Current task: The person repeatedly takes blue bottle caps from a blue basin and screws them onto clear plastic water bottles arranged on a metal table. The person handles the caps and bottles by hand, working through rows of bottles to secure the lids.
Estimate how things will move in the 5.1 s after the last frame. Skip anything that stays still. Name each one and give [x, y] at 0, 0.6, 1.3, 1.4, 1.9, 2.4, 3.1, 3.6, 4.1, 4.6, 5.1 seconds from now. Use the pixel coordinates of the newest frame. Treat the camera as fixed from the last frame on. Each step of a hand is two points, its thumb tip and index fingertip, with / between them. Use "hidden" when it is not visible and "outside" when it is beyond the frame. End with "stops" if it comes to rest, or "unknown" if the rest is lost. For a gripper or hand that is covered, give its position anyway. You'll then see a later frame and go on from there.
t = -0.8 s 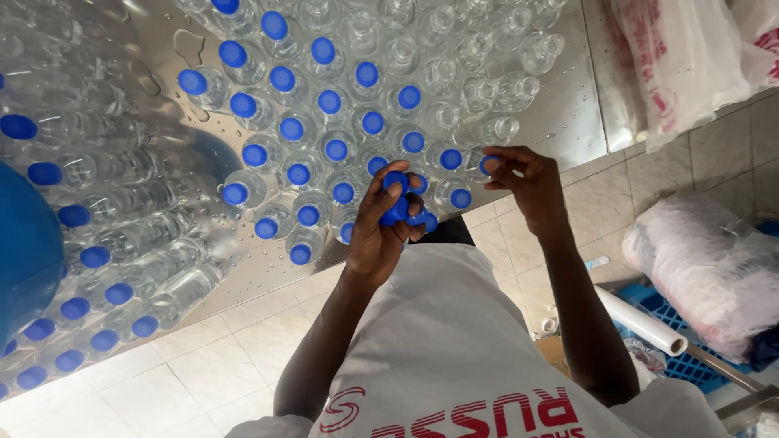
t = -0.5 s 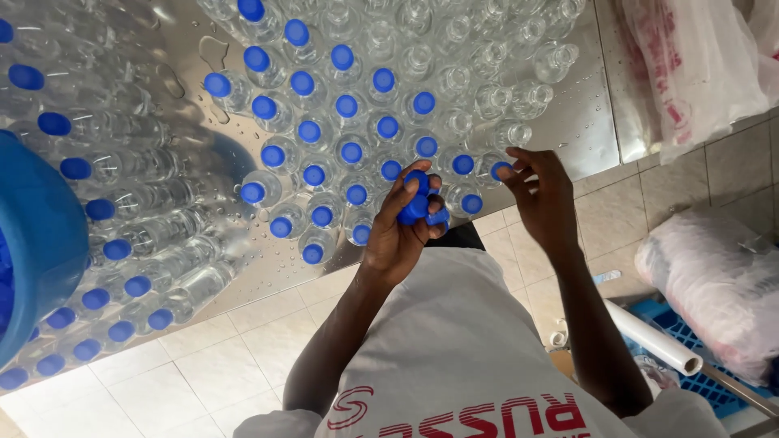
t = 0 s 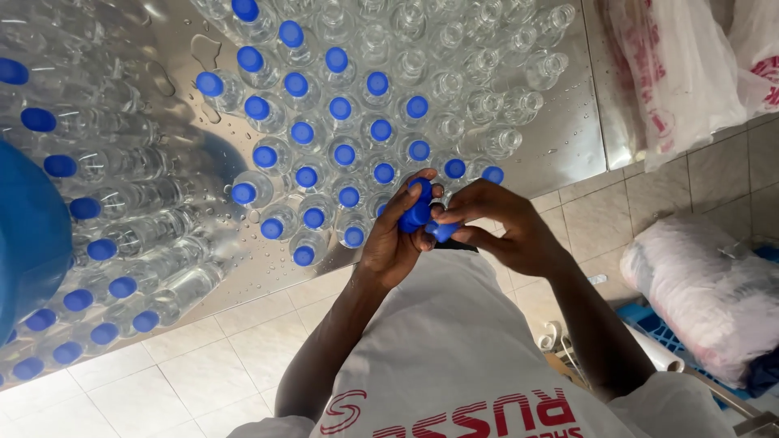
handful of blue caps: [417, 209] [395, 205] [410, 194] [412, 198] [385, 201] [391, 198] [398, 198] [368, 200] [375, 188] [348, 205] [356, 183]
blue bottle cap: [443, 229] [454, 126] [417, 112] stops
blue bottle cap: hidden hidden [419, 176] [425, 174] [451, 81] stops
blue bottle cap: hidden hidden hidden hidden hidden [395, 174] [418, 58] stops
blue bottle cap: hidden hidden hidden hidden hidden hidden hidden hidden [381, 176] [375, 39] [372, 37]
left hand: [415, 187]/[434, 170] [384, 188]/[413, 166] [404, 175]/[423, 160] [411, 172]/[428, 159] [375, 172]/[398, 157] [384, 173]/[400, 152] [397, 174]/[406, 151] [376, 189]/[372, 148] [379, 179]/[363, 126] [332, 170]/[359, 163] [356, 178]/[355, 151]
right hand: [457, 227]/[444, 212] [455, 123]/[446, 115] [439, 176]/[431, 134] [428, 196]/[415, 155] [451, 99]/[445, 72] [448, 85]/[445, 71] [416, 80]/[409, 53] [409, 65]/[403, 53] [401, 176]/[374, 139] [376, 56]/[365, 28] [367, 39]/[362, 32]

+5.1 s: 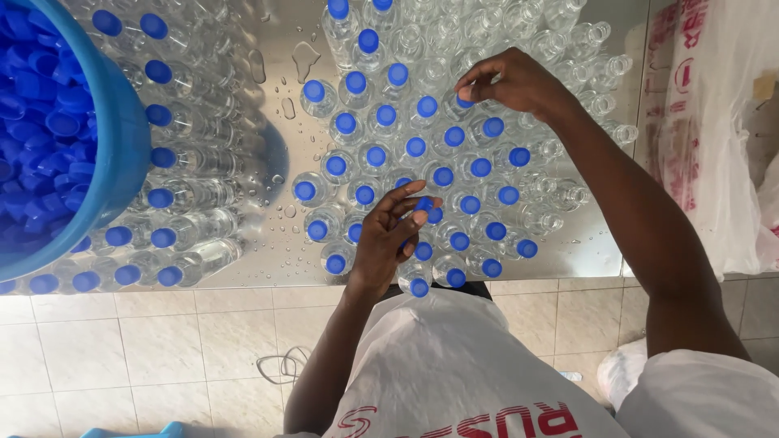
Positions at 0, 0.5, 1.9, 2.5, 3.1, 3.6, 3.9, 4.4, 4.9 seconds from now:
blue bottle cap: [424, 206] [434, 205] [431, 81] stops
blue bottle cap: hidden hidden [372, 194] [390, 33] [391, 43] [369, 70] stops
blue basin of caps: [55, 134] [55, 134] [55, 134] [55, 134] outside outside outside stops
clear bottle with blue cap: [319, 100] [319, 100] [319, 100] [319, 100] [319, 100] [319, 100] [319, 100] [292, 158] [257, 238]
left hand: [422, 211]/[424, 188] [427, 207]/[433, 189] [374, 188]/[376, 175] outside outside outside outside [227, 268]/[213, 232] [253, 287]/[245, 215]
right hand: [460, 97]/[457, 90] [444, 214]/[422, 192] [383, 214]/[368, 184] [399, 32]/[407, 18] [399, 25]/[400, 24] [400, 40]/[410, 32] [352, 115]/[348, 92] [286, 134]/[299, 120] [270, 242]/[276, 205]

